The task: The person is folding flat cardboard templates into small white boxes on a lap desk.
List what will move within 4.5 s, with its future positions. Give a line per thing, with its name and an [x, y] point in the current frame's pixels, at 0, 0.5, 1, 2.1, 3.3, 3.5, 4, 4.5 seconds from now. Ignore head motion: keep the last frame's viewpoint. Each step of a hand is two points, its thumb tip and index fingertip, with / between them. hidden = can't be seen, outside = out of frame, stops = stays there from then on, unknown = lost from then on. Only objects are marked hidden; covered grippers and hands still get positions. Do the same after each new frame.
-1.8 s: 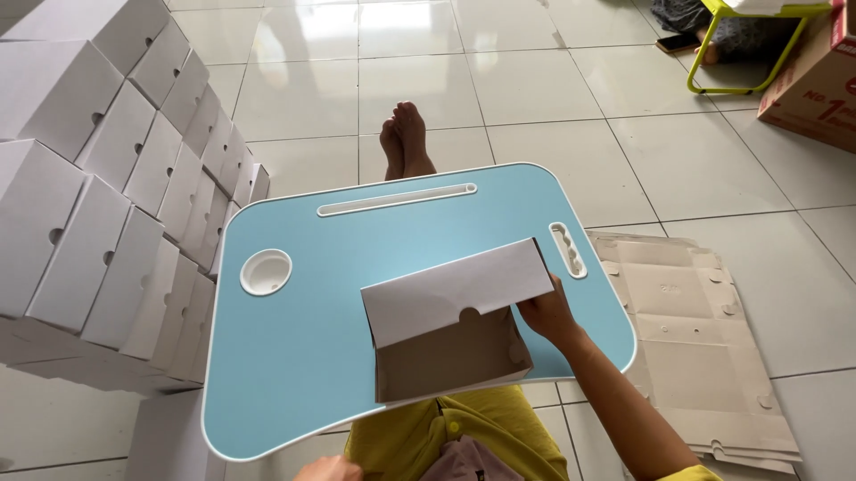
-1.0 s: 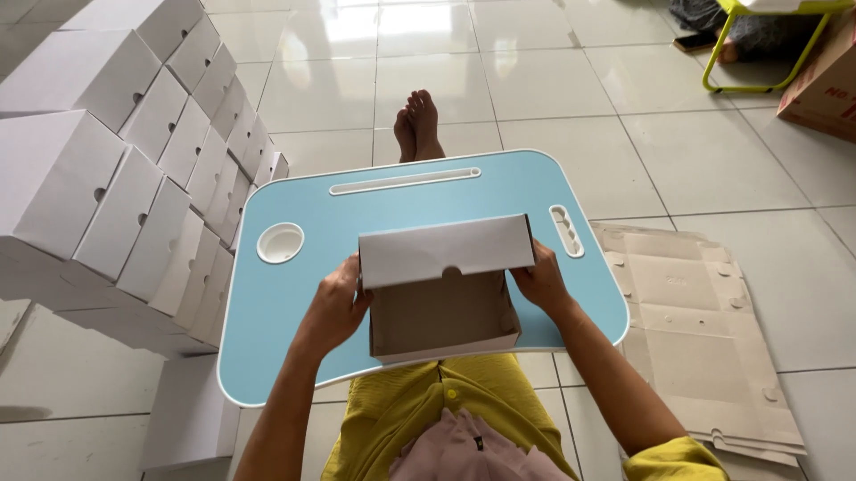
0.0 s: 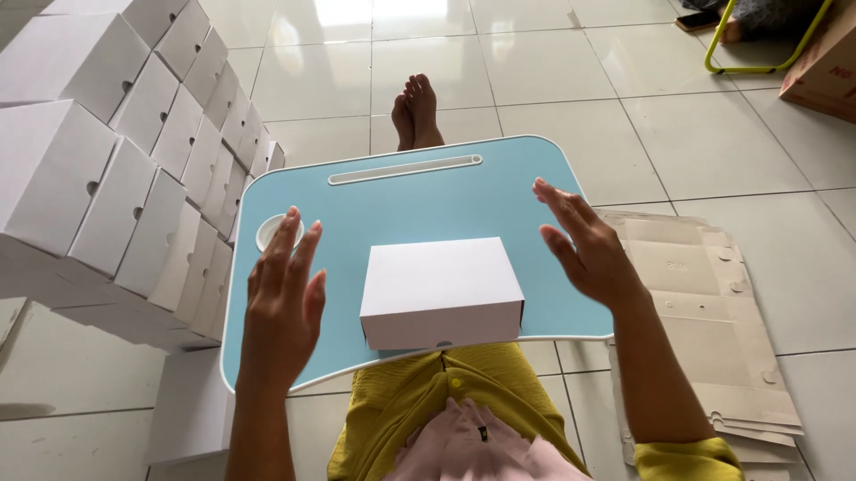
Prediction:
white cardboard box with lid: [440, 291] [436, 292] [437, 282] [428, 283] [430, 281] [430, 283] [427, 278] [347, 295]
left hand: [322, 278]/[321, 233] [432, 342]/[424, 292] [414, 328]/[438, 286] [505, 291]/[504, 269] [465, 329]/[473, 311] [390, 334]/[356, 303] [373, 325]/[365, 296] [295, 339]/[265, 310]
right hand: [546, 235]/[535, 192] [484, 316]/[476, 275] [495, 340]/[525, 274] [504, 319]/[503, 307] [506, 318]/[499, 290] [504, 319]/[496, 295] [520, 313]/[496, 289] [423, 311]/[410, 278]

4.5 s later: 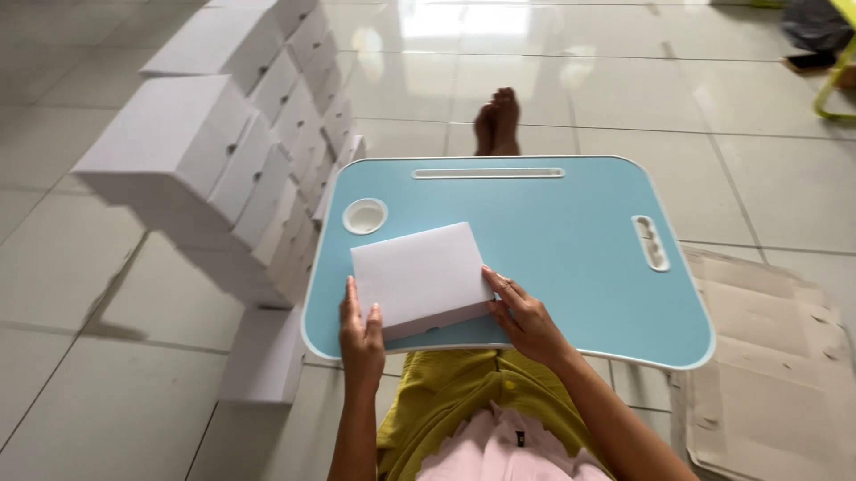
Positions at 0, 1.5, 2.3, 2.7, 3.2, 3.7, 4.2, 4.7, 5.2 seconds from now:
white cardboard box with lid: [421, 278] [290, 341] stops
left hand: [371, 308]/[348, 278] [230, 396]/[191, 427] [530, 248]/[525, 217] [645, 268]/[647, 237] [649, 266]/[652, 238] [645, 264]/[647, 236] [644, 263]/[647, 235] [643, 266]/[646, 239] [648, 269]/[650, 243]
right hand: [492, 306]/[485, 272] [397, 278]/[382, 262] [543, 233]/[539, 214] [710, 306]/[725, 295] [663, 374]/[698, 359] [672, 347]/[706, 342] [674, 338]/[705, 331] [692, 343]/[691, 349] [710, 347]/[716, 350]

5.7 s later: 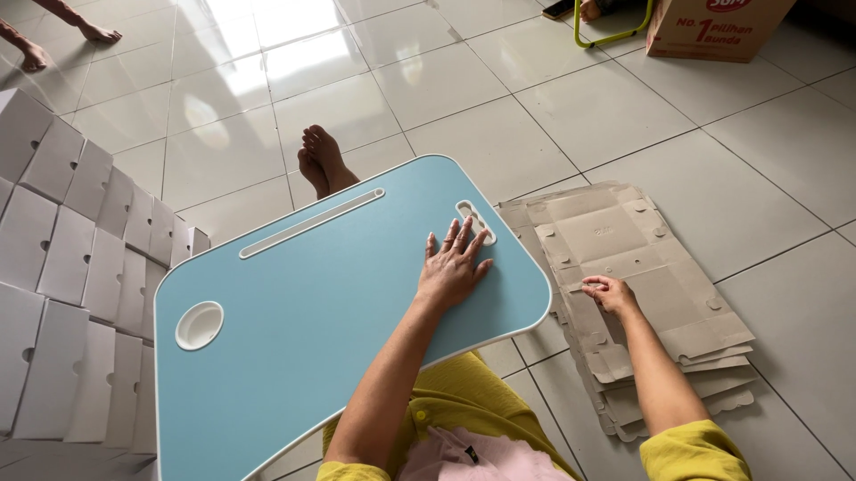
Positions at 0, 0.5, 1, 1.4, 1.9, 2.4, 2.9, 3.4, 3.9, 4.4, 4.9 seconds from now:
flat cardboard box template: [633, 273] [633, 276] [634, 275] [644, 277] [657, 236] [452, 232] [365, 292] [347, 302] [380, 321] [363, 281] [363, 313]
left hand: [492, 261]/[487, 234] [492, 262]/[486, 235] [493, 261]/[487, 233] [495, 263]/[489, 235] [494, 269]/[489, 237] [355, 235]/[362, 220] [315, 341]/[289, 295] [452, 469]/[428, 399] [286, 391]/[275, 352] [411, 436]/[390, 381] [338, 464]/[334, 429]
right hand: [580, 288]/[584, 281] [583, 289]/[588, 284] [617, 330]/[621, 322] [639, 311]/[647, 312] [678, 239]/[696, 245] [404, 275]/[411, 271] [435, 343]/[424, 305] [454, 302]/[454, 253] [415, 392]/[395, 360] [418, 392]/[399, 332] [472, 395]/[451, 379]

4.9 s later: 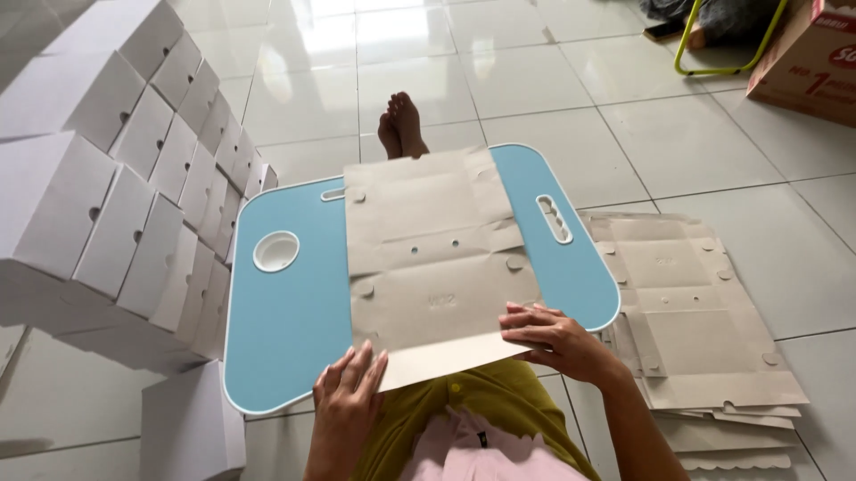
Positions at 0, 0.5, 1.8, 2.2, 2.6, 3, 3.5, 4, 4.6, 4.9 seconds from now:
flat cardboard box template: [436, 261] [438, 262] [443, 266] [444, 240] [443, 235] [440, 239] [439, 237] [437, 233] [441, 251] [443, 245]
left hand: [380, 390]/[385, 357] [374, 351]/[370, 313] [382, 365]/[396, 342] [361, 278]/[322, 249] [438, 274]/[436, 238] [459, 278]/[463, 254] [459, 277]/[463, 251] [457, 274]/[461, 249] [457, 280]/[456, 250] [432, 245]/[433, 228]
right hand: [518, 358]/[502, 339] [514, 307]/[513, 290] [553, 336]/[531, 320] [552, 236]/[549, 251] [513, 221]/[521, 217] [451, 215]/[448, 200] [443, 175]/[440, 178] [430, 178]/[429, 176] [433, 220]/[439, 220] [436, 223]/[434, 217]

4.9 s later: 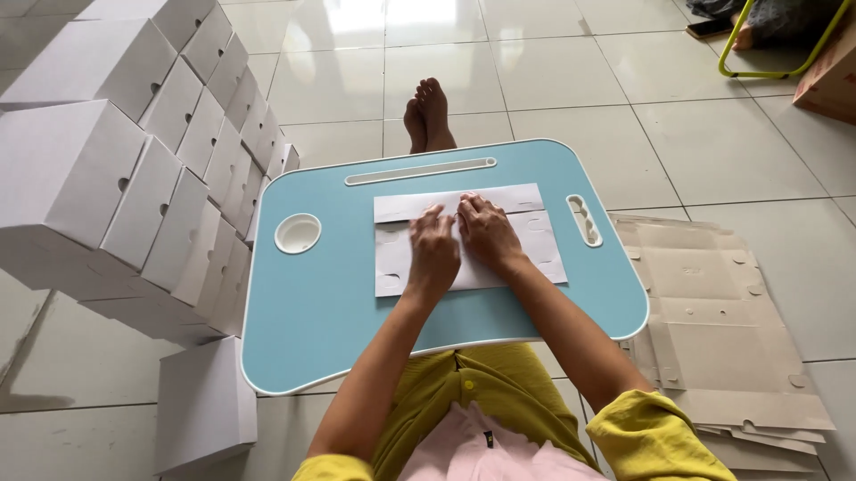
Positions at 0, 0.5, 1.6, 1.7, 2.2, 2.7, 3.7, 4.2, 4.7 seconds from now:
left hand: [455, 238]/[457, 221] [448, 219]/[437, 198] [412, 221]/[400, 200] [411, 222]/[400, 200] [488, 210]/[483, 188] [410, 213]/[398, 191] [425, 215]/[395, 191] [424, 215]/[394, 189] unknown
right hand: [460, 216]/[458, 209] [448, 213]/[457, 196] [430, 215]/[435, 195] [455, 211]/[462, 190] [498, 199]/[504, 179] [498, 204]/[502, 185] [501, 201]/[507, 182] [481, 203]/[491, 183] [441, 212]/[449, 189]

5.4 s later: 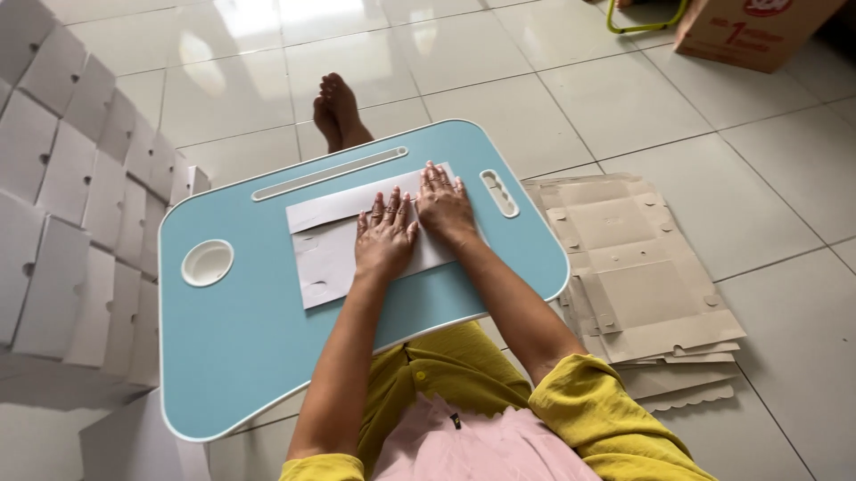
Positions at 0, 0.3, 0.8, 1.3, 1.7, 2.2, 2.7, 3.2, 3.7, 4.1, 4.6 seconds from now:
left hand: [411, 221]/[402, 194] [336, 231]/[327, 205] [332, 235]/[319, 203] [343, 236]/[323, 209] [346, 238]/[329, 218] [349, 238]/[331, 212] [348, 237]/[330, 206] stops
right hand: [417, 193]/[421, 170] [419, 192]/[423, 169] [359, 224]/[364, 197] [414, 202]/[420, 195] [413, 206]/[420, 196] [411, 207]/[418, 187] stops

